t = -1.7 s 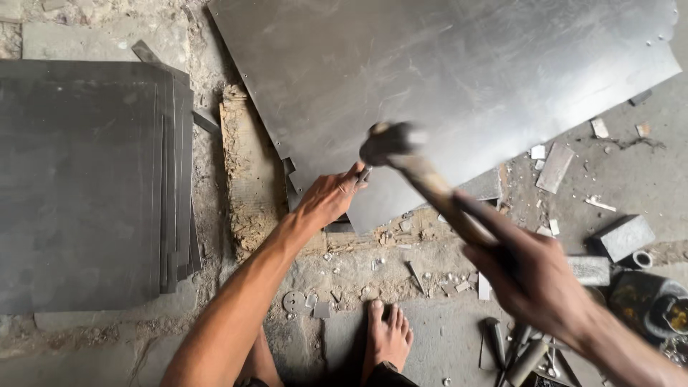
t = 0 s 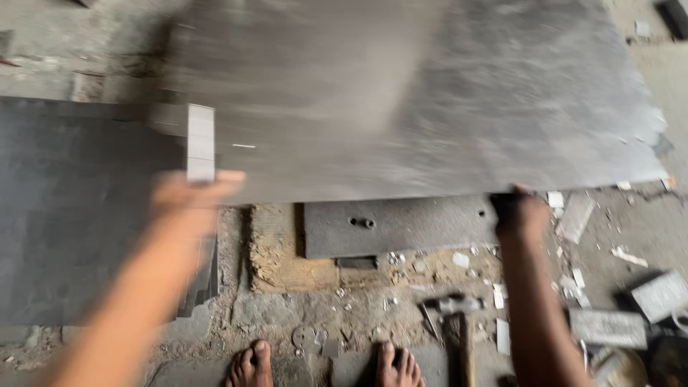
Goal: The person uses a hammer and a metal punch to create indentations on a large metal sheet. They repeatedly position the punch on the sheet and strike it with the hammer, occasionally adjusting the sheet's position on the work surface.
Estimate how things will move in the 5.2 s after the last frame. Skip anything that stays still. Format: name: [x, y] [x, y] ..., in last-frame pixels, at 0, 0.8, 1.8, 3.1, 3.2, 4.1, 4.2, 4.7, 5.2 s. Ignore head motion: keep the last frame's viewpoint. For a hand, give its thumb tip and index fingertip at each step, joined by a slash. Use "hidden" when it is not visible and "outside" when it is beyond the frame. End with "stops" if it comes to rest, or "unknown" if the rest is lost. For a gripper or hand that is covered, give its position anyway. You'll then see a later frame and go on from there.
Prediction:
wooden-handled ball-peen hammer: [464, 333] [464, 337] [554, 214] [403, 182] [408, 172] [459, 289] [451, 282] stops
slender pointed steel punch: [201, 151] [297, 173] [333, 152] [337, 147] [338, 149] [250, 238] [225, 242] [224, 269] [228, 271]
large metal sheet with notched corners: [409, 91] [208, 127] [223, 139] [217, 139] [217, 139] [213, 156] [212, 158] [223, 179] [230, 186]
left hand: [262, 215]/[248, 219] [299, 212]/[296, 191] [347, 193]/[329, 136] [354, 190]/[334, 130] [352, 189]/[333, 129] [262, 221]/[265, 238] [241, 223]/[243, 242] [230, 251]/[237, 261] [235, 254]/[240, 266]
right hand: [489, 196]/[505, 192] [453, 373]/[479, 350] [451, 212]/[446, 222] [411, 216]/[419, 205] [412, 210]/[422, 196] [445, 217]/[443, 214] [434, 192]/[425, 192] [397, 178]/[394, 178] [392, 189]/[390, 191]

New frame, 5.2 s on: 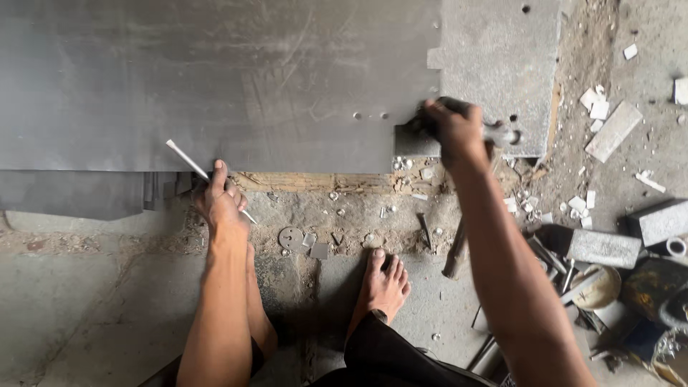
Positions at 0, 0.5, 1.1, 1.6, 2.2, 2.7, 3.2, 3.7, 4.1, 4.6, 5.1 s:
wooden-handled ball-peen hammer: [468, 215] [468, 215] [468, 215] [490, 201] [655, 328] outside [620, 204] [481, 221] [602, 250] [468, 244] [458, 261]
slender pointed steel punch: [211, 182] [204, 179] [316, 90] [318, 90] [392, 121] [396, 117] [379, 110] [355, 105] [378, 119] [368, 185] [329, 283]
large metal sheet with notched corners: [204, 70] [194, 68] [148, 12] [148, 12] [148, 12] [148, 12] [148, 12] [148, 12] [148, 12] [148, 12] [84, 19]
left hand: [218, 161]/[226, 177] [218, 162]/[228, 178] [337, 103]/[329, 97] [342, 104]/[336, 96] [383, 126]/[400, 109] [380, 126]/[391, 121] [368, 117]/[375, 115] [359, 117]/[365, 112] [367, 122]/[378, 118] [350, 182]/[371, 172] [154, 157]/[127, 175]
right hand: [428, 98]/[424, 101] [423, 111]/[421, 115] [465, 233]/[491, 216] [476, 230]/[478, 207] [551, 273]/[567, 235] [585, 292]/[582, 278] [557, 277]/[600, 208] [472, 271]/[486, 242] [538, 294]/[570, 243] [461, 277]/[468, 254] [353, 196]/[324, 161]

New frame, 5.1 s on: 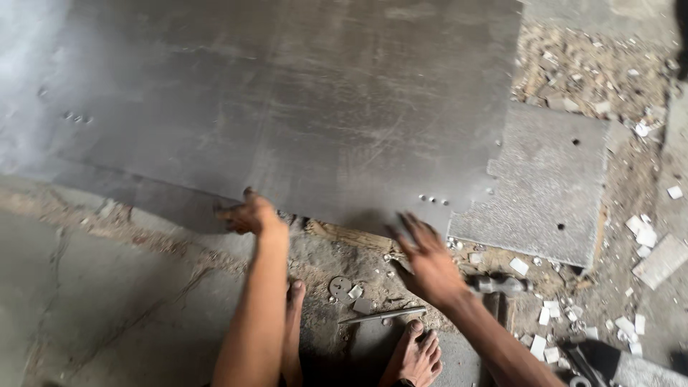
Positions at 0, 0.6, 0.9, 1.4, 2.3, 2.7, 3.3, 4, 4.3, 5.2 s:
slender pointed steel punch: [385, 315] [385, 315] [385, 315] [385, 315] [385, 315] [385, 315] [375, 332] [550, 278] [487, 214] [462, 201]
large metal sheet with notched corners: [274, 91] [274, 83] [359, 36] outside [632, 134] [605, 142] [589, 155] [531, 149] stops
small hollow cylindrical metal die: hidden hidden hidden hidden [423, 216] [382, 285] [387, 292] stops
left hand: [256, 187]/[230, 197] [219, 177]/[186, 158] [257, 87]/[200, 10] outside [408, 159]/[400, 148] [380, 170]/[375, 169] [368, 189]/[360, 187] [420, 234]/[409, 169] [423, 238]/[407, 172] [426, 238]/[409, 171]
right hand: [413, 261]/[395, 223] [398, 234]/[374, 203] [420, 232]/[397, 191] [528, 179]/[538, 176] [395, 282]/[397, 264] [393, 303]/[372, 282] [406, 331]/[394, 318] [533, 271]/[534, 271] [498, 215]/[492, 212] [476, 201]/[475, 201]

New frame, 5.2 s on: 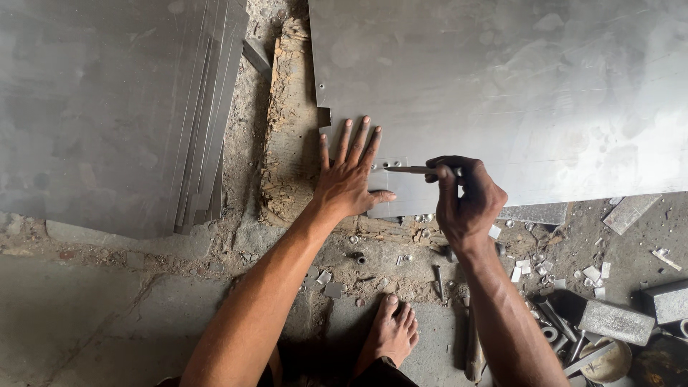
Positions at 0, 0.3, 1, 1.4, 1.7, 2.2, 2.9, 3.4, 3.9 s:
slender pointed steel punch: [425, 170] [432, 164] [417, 161] [421, 138] [393, 139] [437, 164] [417, 145] [450, 321] [444, 386]
large metal sheet with notched corners: [511, 91] [511, 91] [511, 91] [511, 91] [511, 91] [511, 91] [511, 91] [511, 91] [537, 165]
left hand: [398, 203]/[376, 131] [397, 203]/[376, 132] [398, 205]/[376, 131] [399, 205]/[378, 131] [395, 208]/[375, 142] [398, 208]/[376, 131] [401, 212]/[377, 137] [399, 206]/[380, 138] [348, 162]/[334, 153]
right hand: [446, 161]/[445, 161] [462, 157]/[460, 158] [430, 150]/[433, 147] [401, 157]/[399, 145] [375, 126]/[378, 125] [442, 191]/[437, 190] [426, 144]/[425, 141] [446, 278]/[444, 278] [390, 301]/[387, 292]

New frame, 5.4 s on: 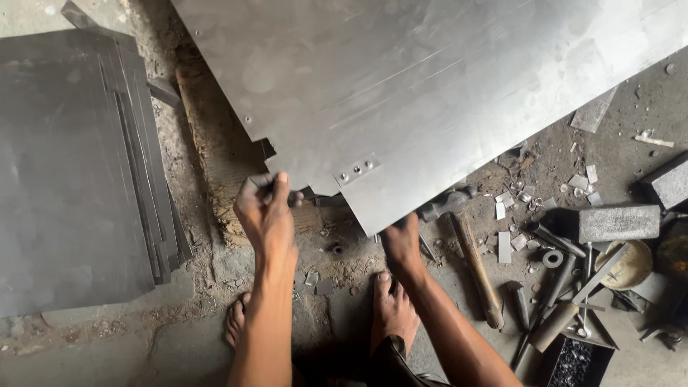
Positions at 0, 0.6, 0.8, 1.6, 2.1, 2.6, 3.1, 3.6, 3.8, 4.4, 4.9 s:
wooden-handled ball-peen hammer: [471, 258] [456, 233] [402, 192] [440, 251] [398, 197] [374, 186] [444, 273] stops
slender pointed steel punch: [428, 344] [428, 344] [428, 344] [428, 344] [428, 344] [428, 344] [428, 344] [428, 344] [428, 344] [428, 344] [437, 323]
large metal sheet with notched corners: [419, 70] [405, 62] [405, 62] [405, 62] [405, 62] [405, 62] [413, 35] [258, 77] [168, 107] [180, 132] [156, 128]
left hand: [284, 177]/[283, 182] [341, 190]/[304, 129] [342, 189]/[303, 127] [332, 193]/[321, 188] [347, 193]/[301, 141] [341, 190]/[304, 154] [341, 182]/[339, 185] [172, 266]/[170, 262] [231, 300]/[220, 297] [246, 203]/[305, 171] [200, 219]/[263, 189]
right hand: [383, 213]/[378, 211] [445, 264]/[455, 233] [398, 214]/[403, 183] [434, 269]/[451, 236] [406, 225]/[412, 192] [392, 218]/[399, 184] [523, 183]/[507, 185] [368, 204]/[360, 213] [292, 268]/[290, 268] [405, 269]/[406, 260] [427, 309]/[437, 298]

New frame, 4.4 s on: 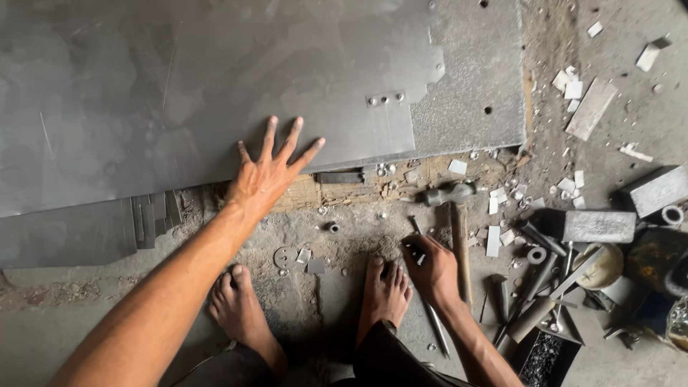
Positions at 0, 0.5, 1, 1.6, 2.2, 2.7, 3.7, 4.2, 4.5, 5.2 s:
slender pointed steel punch: [437, 328] [438, 303] [457, 282] [373, 116] [358, 95] [352, 89] [401, 107] [300, 99] [335, 67] hidden
large metal sheet with notched corners: [204, 81] [177, 75] [181, 61] [169, 70] stops
left hand: [255, 171]/[319, 143] [205, 183]/[274, 158] [218, 137]/[290, 114] [227, 182]/[289, 154] [227, 185]/[285, 157] [353, 164]/[331, 96] [359, 168]/[333, 98] [357, 181]/[334, 138] [359, 181]/[336, 112] [361, 169]/[335, 112]
right hand: [407, 252]/[408, 244] [424, 293]/[434, 283] [471, 274]/[471, 268] [410, 120]/[408, 122] [390, 105]/[387, 106] [398, 92]/[396, 94] [377, 116]/[373, 111] [301, 111]/[299, 111] [370, 105]/[372, 109] [314, 155]/[311, 154]

